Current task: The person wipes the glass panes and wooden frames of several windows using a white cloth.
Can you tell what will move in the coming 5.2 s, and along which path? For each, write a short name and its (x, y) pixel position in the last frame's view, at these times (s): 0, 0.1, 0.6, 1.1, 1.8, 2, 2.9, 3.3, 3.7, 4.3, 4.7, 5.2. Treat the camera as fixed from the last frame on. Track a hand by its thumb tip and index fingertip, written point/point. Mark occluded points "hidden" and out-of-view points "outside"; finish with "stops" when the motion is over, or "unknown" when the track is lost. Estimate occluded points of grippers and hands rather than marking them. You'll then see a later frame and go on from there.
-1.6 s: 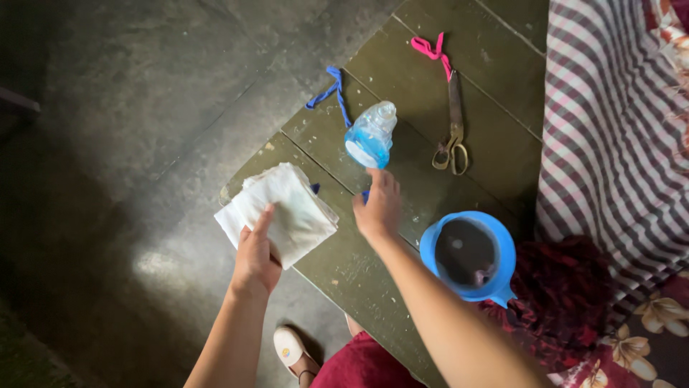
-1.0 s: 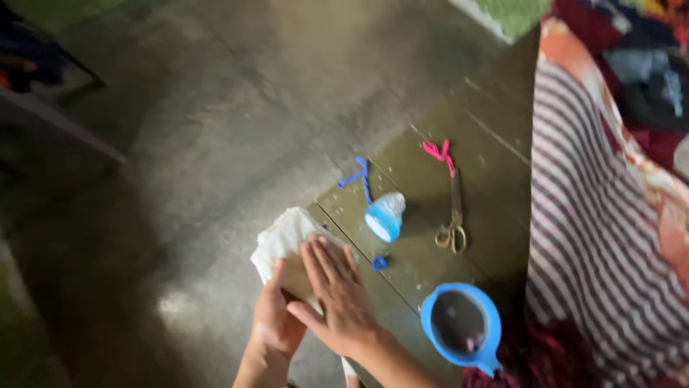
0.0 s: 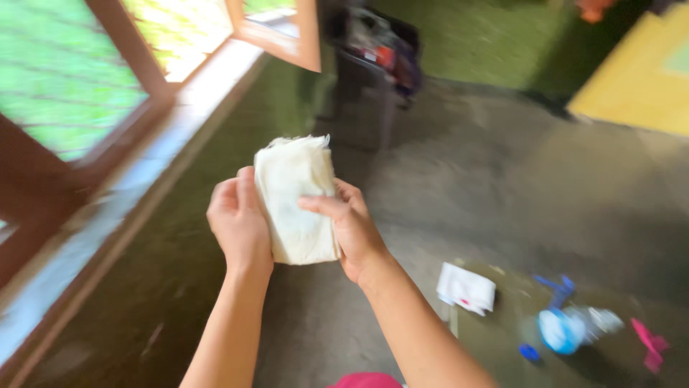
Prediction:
folded white cloth with blue tie: (296, 200) (247, 196) outside outside hidden hidden hidden hidden hidden hidden hidden hidden
left hand: (245, 168)/(257, 176) (174, 172)/(175, 169) outside outside unknown
right hand: (305, 197)/(298, 181) (251, 195)/(245, 170) outside outside unknown

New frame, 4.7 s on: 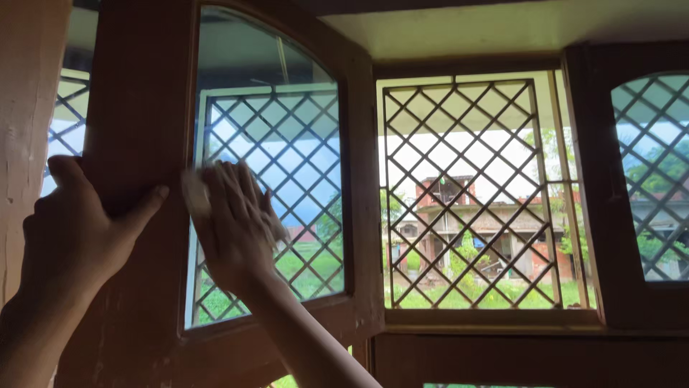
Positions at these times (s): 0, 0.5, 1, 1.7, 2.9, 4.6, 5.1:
folded white cloth with blue tie: (228, 203) (348, 145) (230, 94) (315, 51) (252, 49) (325, 304) (444, 323)
left hand: (161, 193)/(68, 174) (158, 76)/(27, 6) (147, 75)/(43, 40) (155, 60)/(49, 15) (158, 76)/(51, 29) (311, 260)/(259, 222) (445, 311)/(441, 297)
right hand: (202, 214)/(211, 170) (319, 119)/(346, 103) (208, 114)/(200, 50) (296, 27)/(321, 19) (233, 61)/(243, 24) (331, 296)/(343, 273) (467, 294)/(462, 285)

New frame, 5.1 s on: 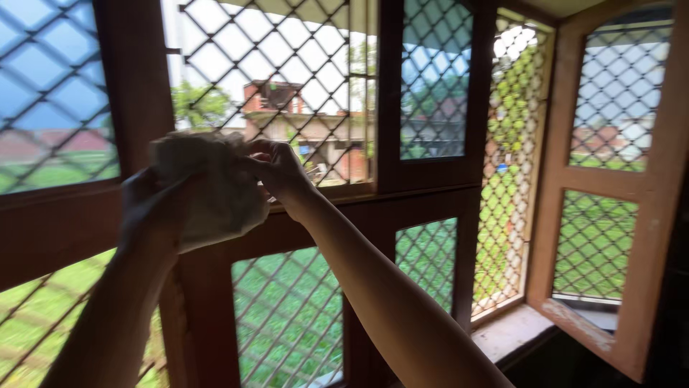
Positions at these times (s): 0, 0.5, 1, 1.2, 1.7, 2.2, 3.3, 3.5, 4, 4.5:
folded white cloth with blue tie: (210, 189) (231, 154) (284, 142) (308, 143) (348, 137) (556, 90) (608, 60) (614, 18) (572, 1) (589, 70)
wooden window shutter with arched glass pane: (435, 78) (435, 78) (435, 78) (424, 68) (442, 67) (526, 65) (556, 88) (556, 91) (568, 90) (563, 79)
left hand: (203, 172)/(202, 158) (237, 140)/(210, 130) (283, 134)/(265, 123) (308, 131)/(291, 121) (352, 129)/(337, 116) (568, 95)/(541, 78) (639, 60)/(637, 26) (648, 8)/outside outside (622, 51)/(591, 36)
right hand: (240, 157)/(238, 151) (302, 154)/(319, 104) (363, 150)/(356, 113) (359, 154)/(367, 114) (398, 154)/(416, 116) (576, 145)/(598, 112) (667, 43)/outside (668, 43)/outside (667, 48)/outside (646, 42)/outside

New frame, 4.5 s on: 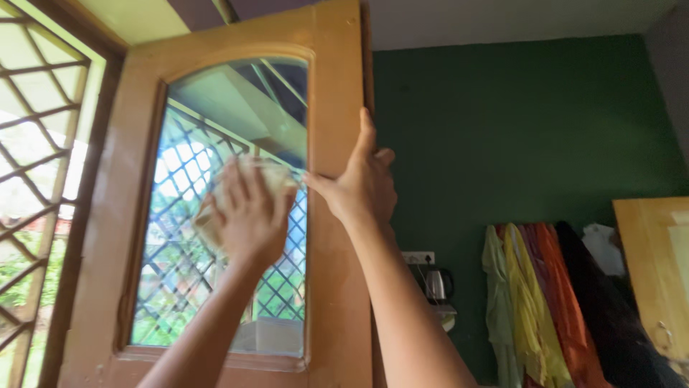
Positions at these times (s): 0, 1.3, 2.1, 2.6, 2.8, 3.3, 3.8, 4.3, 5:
folded white cloth with blue tie: (245, 205) (247, 260) (216, 262) (146, 252) (141, 180) (219, 88) (282, 164) (168, 170) (189, 269)
wooden window shutter with arched glass pane: (226, 207) (210, 210) (223, 212) (227, 198) (226, 173) (240, 193) (225, 191) (232, 166) (222, 208)
left hand: (279, 185)/(243, 156) (287, 242)/(258, 202) (250, 242)/(201, 229) (188, 229)/(146, 205) (186, 162)/(148, 143) (245, 60)/(204, 61) (325, 165)/(304, 124) (217, 150)/(185, 129) (232, 263)/(194, 229)
right hand: (304, 179)/(371, 108) (299, 173)/(367, 115) (328, 231)/(372, 206) (331, 232)/(374, 218) (332, 228)/(375, 224) (326, 234)/(365, 233) (364, 217)/(372, 235) (364, 204)/(374, 221) (373, 211)/(380, 222)

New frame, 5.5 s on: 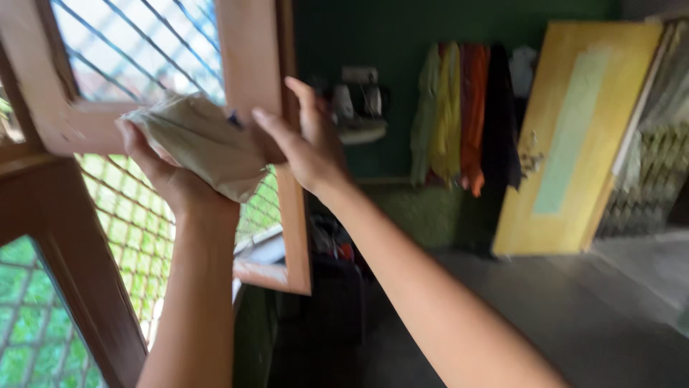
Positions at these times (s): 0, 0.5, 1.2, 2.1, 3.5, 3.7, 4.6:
folded white cloth with blue tie: (202, 142) (429, 298) (558, 355) outside outside outside hidden
folded white cloth with pink tie: hidden hidden outside outside outside (533, 368) (421, 228)
wooden window shutter with arched glass pane: (151, 48) (229, 115) stops
left hand: (130, 125)/(174, 101) (366, 248)/(358, 230) (513, 324)/(514, 322) outside (549, 365)/(547, 366) (522, 334)/(520, 340) (408, 258)/(389, 239)
right hand: (264, 118)/(295, 80) (377, 248)/(378, 229) (537, 343)/(534, 341) outside outside (540, 359)/(540, 372) (439, 252)/(424, 240)

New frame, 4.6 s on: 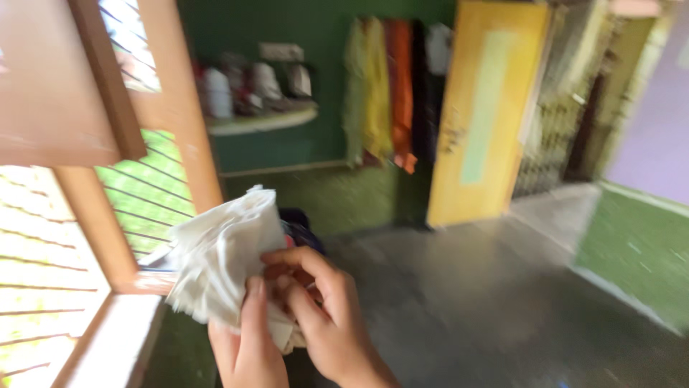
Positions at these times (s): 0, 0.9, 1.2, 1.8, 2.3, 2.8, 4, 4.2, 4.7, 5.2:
folded white cloth with pink tie: (231, 264) outside outside outside outside outside outside outside outside outside
wooden window shutter with arched glass pane: (54, 81) outside outside outside outside outside outside outside outside outside
left hand: (257, 287)/(243, 260) (62, 45)/outside (43, 36)/outside outside outside outside outside outside outside outside
right hand: (283, 280)/(266, 265) (106, 94)/(155, 43) (108, 102)/(154, 69) (125, 73)/(165, 65) (135, 96)/(175, 70) outside outside outside outside outside

